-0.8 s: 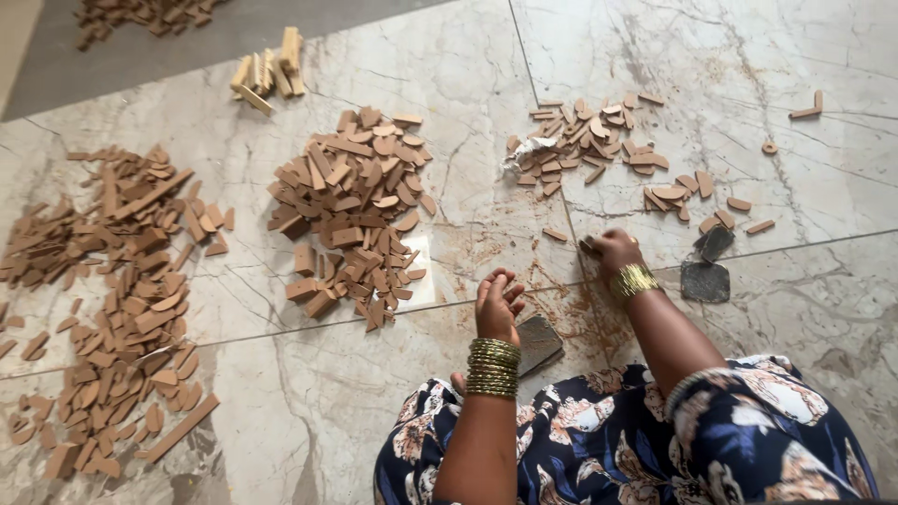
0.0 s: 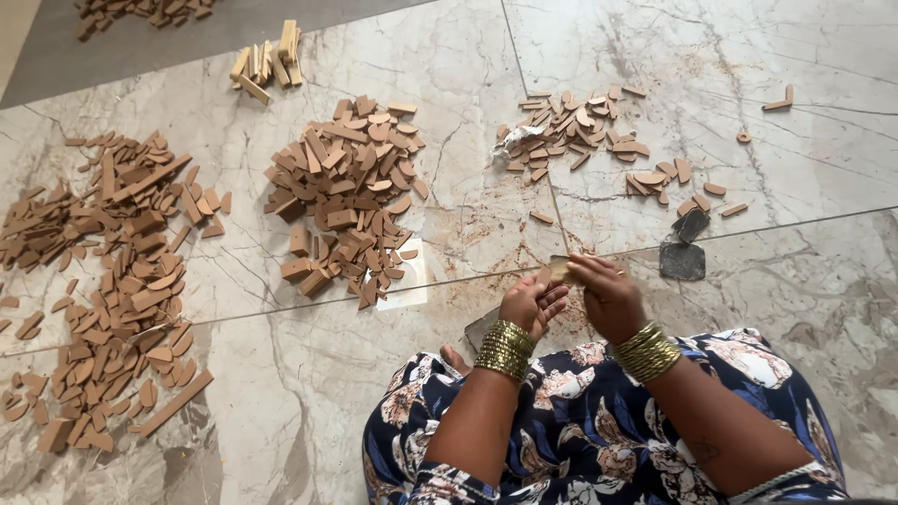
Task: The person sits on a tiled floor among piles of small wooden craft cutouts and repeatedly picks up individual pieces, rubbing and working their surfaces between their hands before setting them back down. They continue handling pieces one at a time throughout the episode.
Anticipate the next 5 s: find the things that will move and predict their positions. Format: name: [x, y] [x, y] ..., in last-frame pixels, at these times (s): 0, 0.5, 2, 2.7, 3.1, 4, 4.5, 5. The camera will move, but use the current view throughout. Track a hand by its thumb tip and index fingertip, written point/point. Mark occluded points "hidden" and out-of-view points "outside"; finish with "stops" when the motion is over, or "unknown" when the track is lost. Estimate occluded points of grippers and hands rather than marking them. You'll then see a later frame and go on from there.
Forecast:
small folded sandpaper piece: [560, 267] [559, 268] [548, 298] [561, 278] [548, 278] [529, 292] [522, 303] hidden
left hand: [541, 285]/[550, 272] [541, 287]/[549, 293] [545, 304]/[552, 303] [540, 288]/[549, 291] [533, 294]/[543, 306] [525, 290]/[530, 304] [492, 279]/[536, 276] [475, 282]/[524, 276]
right hand: [588, 278]/[572, 265] [567, 282]/[548, 259] [555, 307]/[536, 278] [570, 292]/[560, 254] [565, 301]/[544, 258] [548, 314]/[533, 264] [534, 324]/[522, 277] [533, 330]/[521, 285]

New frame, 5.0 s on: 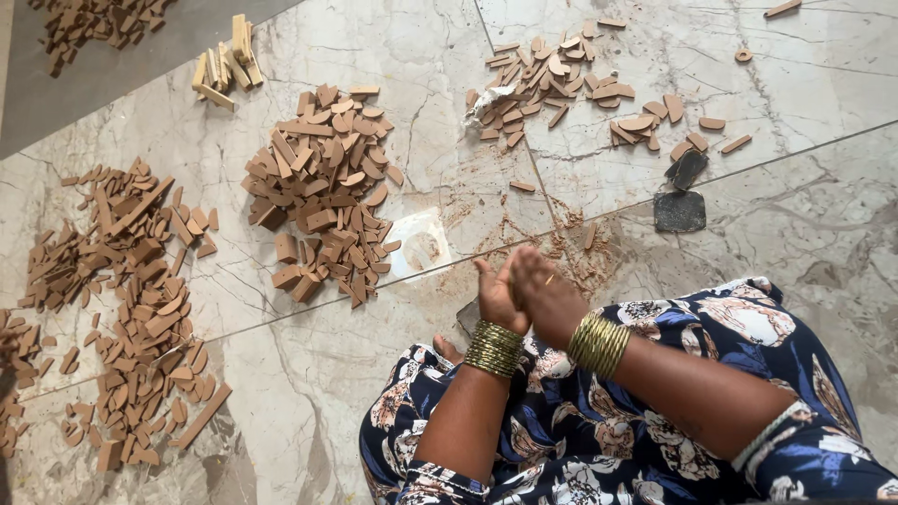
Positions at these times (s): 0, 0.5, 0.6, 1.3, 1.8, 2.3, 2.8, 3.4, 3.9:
small folded sandpaper piece: hidden hidden hidden [533, 265] [541, 249] [542, 248] hidden hidden hidden
left hand: [470, 260]/[523, 244] [461, 260]/[508, 238] [464, 260]/[512, 240] [469, 256]/[507, 245] [537, 266]/[543, 259] [537, 263]/[544, 258] [520, 270]/[527, 266] [512, 264]/[519, 273] [508, 256]/[521, 270]
right hand: [536, 300]/[518, 256] [530, 319]/[502, 277] [535, 312]/[507, 269] [533, 278]/[526, 245] [544, 262]/[539, 238] [545, 262]/[536, 247] [540, 283]/[506, 253] [533, 277]/[500, 243] [531, 276]/[502, 244]

